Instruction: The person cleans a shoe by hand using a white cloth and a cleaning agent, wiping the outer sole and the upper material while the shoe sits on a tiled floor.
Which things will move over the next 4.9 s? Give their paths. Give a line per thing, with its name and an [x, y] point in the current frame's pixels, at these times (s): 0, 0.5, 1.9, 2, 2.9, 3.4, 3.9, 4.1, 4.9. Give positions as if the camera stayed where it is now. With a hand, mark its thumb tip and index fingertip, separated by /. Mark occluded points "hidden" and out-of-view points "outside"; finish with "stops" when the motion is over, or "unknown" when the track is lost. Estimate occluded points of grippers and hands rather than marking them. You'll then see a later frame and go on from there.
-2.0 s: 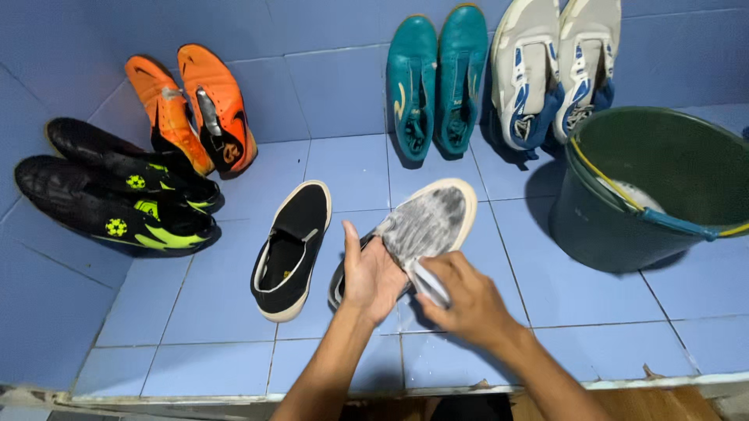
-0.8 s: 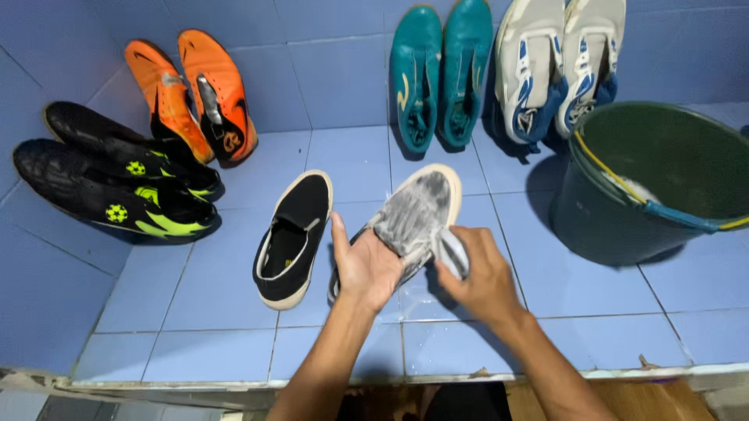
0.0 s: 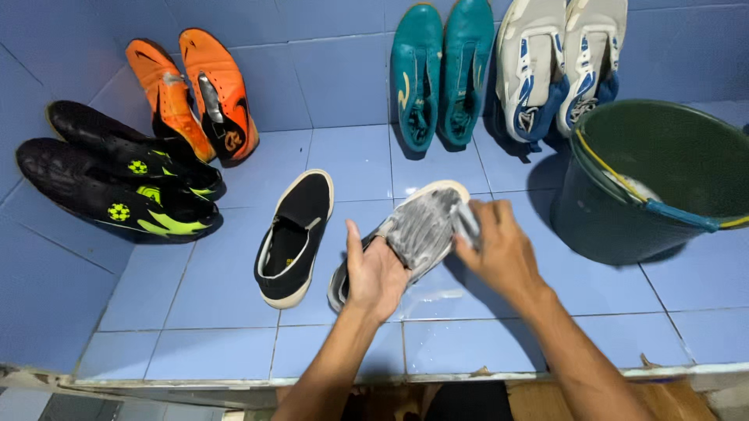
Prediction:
small white scrub brush: [466, 225] [475, 215] [463, 246] [466, 237] [457, 242] [445, 228] [434, 232] [440, 217] [449, 251]
left hand: [346, 222]/[413, 210] [357, 232]/[419, 220] [362, 232]/[416, 222] [360, 232]/[415, 221] stops
right hand: [458, 246]/[471, 210] [467, 234]/[480, 200] [459, 270]/[461, 231] [461, 261]/[469, 228] [456, 268]/[452, 229] [442, 257]/[441, 221] [431, 259]/[429, 222] [435, 243]/[439, 207] [442, 271]/[448, 242]

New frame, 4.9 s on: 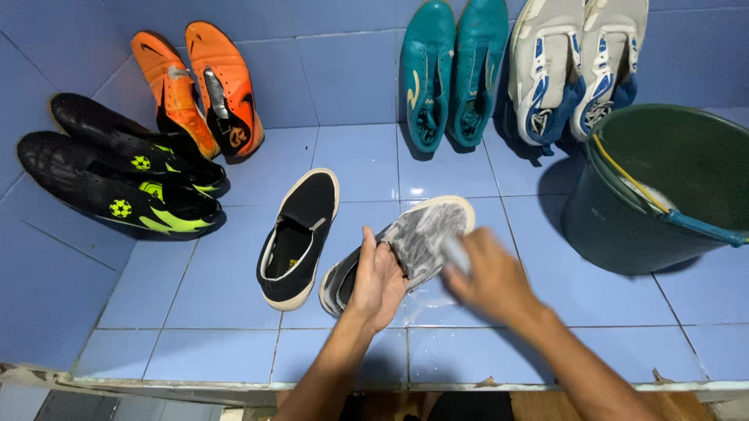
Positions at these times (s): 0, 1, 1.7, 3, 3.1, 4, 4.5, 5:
small white scrub brush: [455, 256] [468, 225] [430, 233] [437, 229] [430, 250] [445, 257] [442, 270] [446, 269]
right hand: [448, 276]/[455, 246] [461, 250]/[471, 213] [427, 262]/[425, 220] [429, 256]/[431, 216] [419, 278]/[421, 233] [439, 279]/[442, 243] [439, 296]/[439, 256] [439, 293]/[440, 255]

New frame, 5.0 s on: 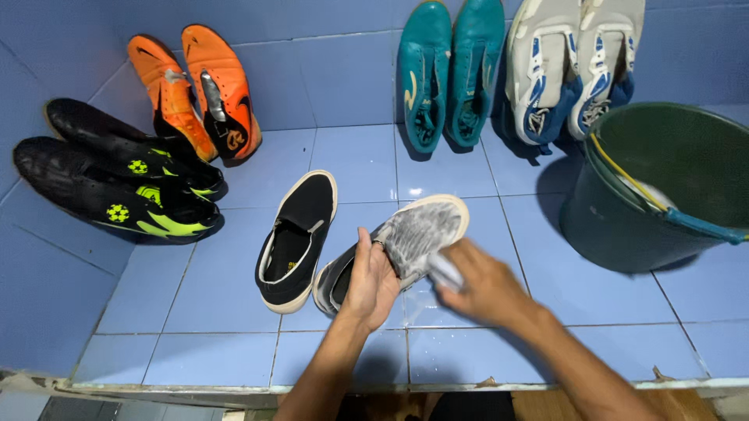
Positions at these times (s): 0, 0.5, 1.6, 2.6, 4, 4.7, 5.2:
small white scrub brush: [445, 270] [449, 262] [432, 245] [414, 225] [442, 242] [430, 270] [424, 265]
left hand: [361, 234]/[410, 224] [360, 235]/[409, 224] [360, 237]/[407, 230] [361, 238]/[411, 231] [355, 228]/[393, 231] stops
right hand: [438, 294]/[439, 256] [446, 283]/[446, 251] [425, 273]/[424, 233] [407, 252]/[409, 210] [438, 265]/[444, 228] [427, 289]/[427, 257] [419, 290]/[419, 252]

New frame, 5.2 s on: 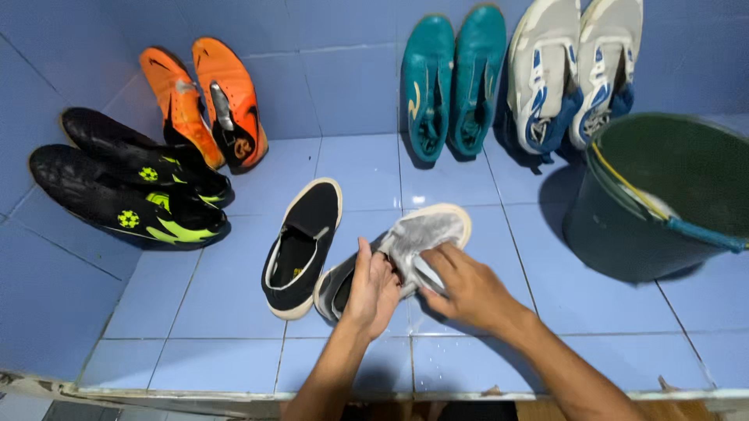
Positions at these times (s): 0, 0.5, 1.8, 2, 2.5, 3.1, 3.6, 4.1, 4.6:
small white scrub brush: [428, 272] [429, 253] [419, 234] [426, 223] [422, 251] [426, 290] [432, 284] [446, 267] [442, 258]
left hand: [362, 228]/[393, 241] [364, 225]/[394, 237] [362, 227]/[395, 233] [361, 241]/[409, 235] [358, 243]/[410, 235] [361, 246]/[410, 240] [359, 244]/[408, 237] [440, 253]/[402, 242] [400, 294]/[396, 245]
right hand: [423, 297]/[423, 259] [423, 282]/[436, 244] [409, 258]/[416, 220] [420, 249]/[426, 210] [413, 273]/[417, 236] [416, 315]/[415, 275] [423, 306]/[427, 271] [442, 293]/[439, 253] [428, 281]/[438, 244]

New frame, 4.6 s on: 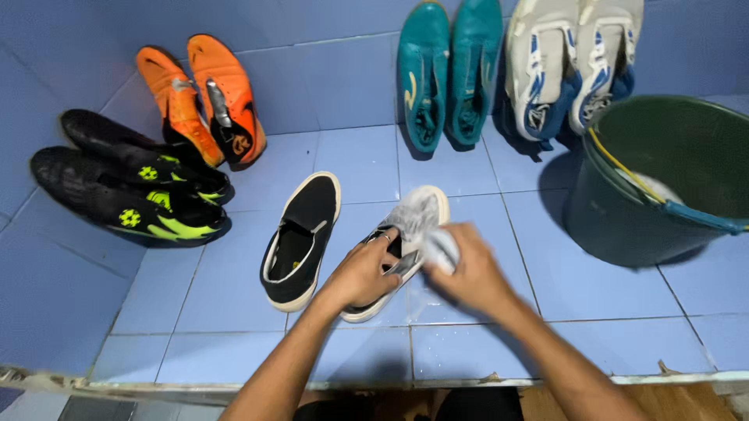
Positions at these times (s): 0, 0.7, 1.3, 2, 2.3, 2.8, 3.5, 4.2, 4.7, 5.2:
small white scrub brush: [440, 249] [436, 262] [432, 248] [432, 249] [427, 261] [438, 255] [424, 291] [428, 285] [446, 218] [436, 239]
left hand: [398, 286]/[394, 237] [407, 299]/[404, 233] [402, 307]/[396, 241] [405, 320]/[399, 238] [403, 321]/[399, 239] [407, 328]/[410, 257] [401, 328]/[405, 280] [398, 327]/[401, 280] [400, 331]/[408, 280] [393, 330]/[402, 281]
right hand: [426, 272]/[436, 235] [423, 287]/[430, 244] [422, 271]/[428, 230] [417, 281]/[424, 247] [414, 282]/[422, 250] [429, 280]/[435, 242] [415, 310]/[416, 277] [417, 310]/[415, 273] [438, 240]/[442, 211] [427, 269]/[428, 226]

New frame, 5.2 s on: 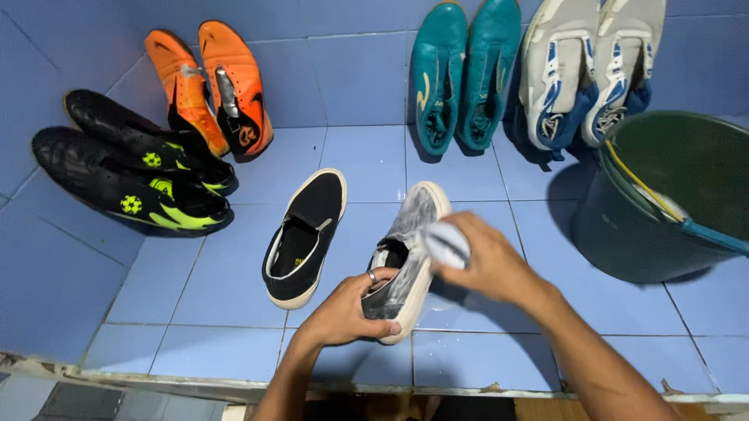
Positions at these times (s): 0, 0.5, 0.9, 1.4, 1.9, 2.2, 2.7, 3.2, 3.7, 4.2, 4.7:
soapy black slip-on shoe: [407, 257] [410, 261] [416, 263] [413, 255] [412, 262] [415, 257] stops
small white scrub brush: [445, 244] [452, 240] [447, 260] [438, 301] [445, 275] [440, 286] [431, 324] [435, 300] [457, 290] [455, 303] [437, 314]
left hand: [397, 334]/[407, 285] [400, 337]/[407, 284] [404, 337]/[412, 282] [406, 334]/[412, 277] [405, 339]/[412, 290] [410, 336]/[415, 285] [411, 337]/[420, 292] [418, 338]/[420, 289] [434, 344]/[424, 309] [430, 353]/[424, 302] [425, 334]/[417, 308]
right hand: [434, 274]/[437, 230] [441, 264]/[440, 222] [433, 278]/[438, 239] [422, 324]/[423, 276] [432, 287]/[436, 255] [430, 299]/[430, 262] [419, 334]/[414, 305] [429, 316]/[427, 279] [446, 303]/[443, 265] [443, 316]/[444, 281] [430, 328]/[434, 296]

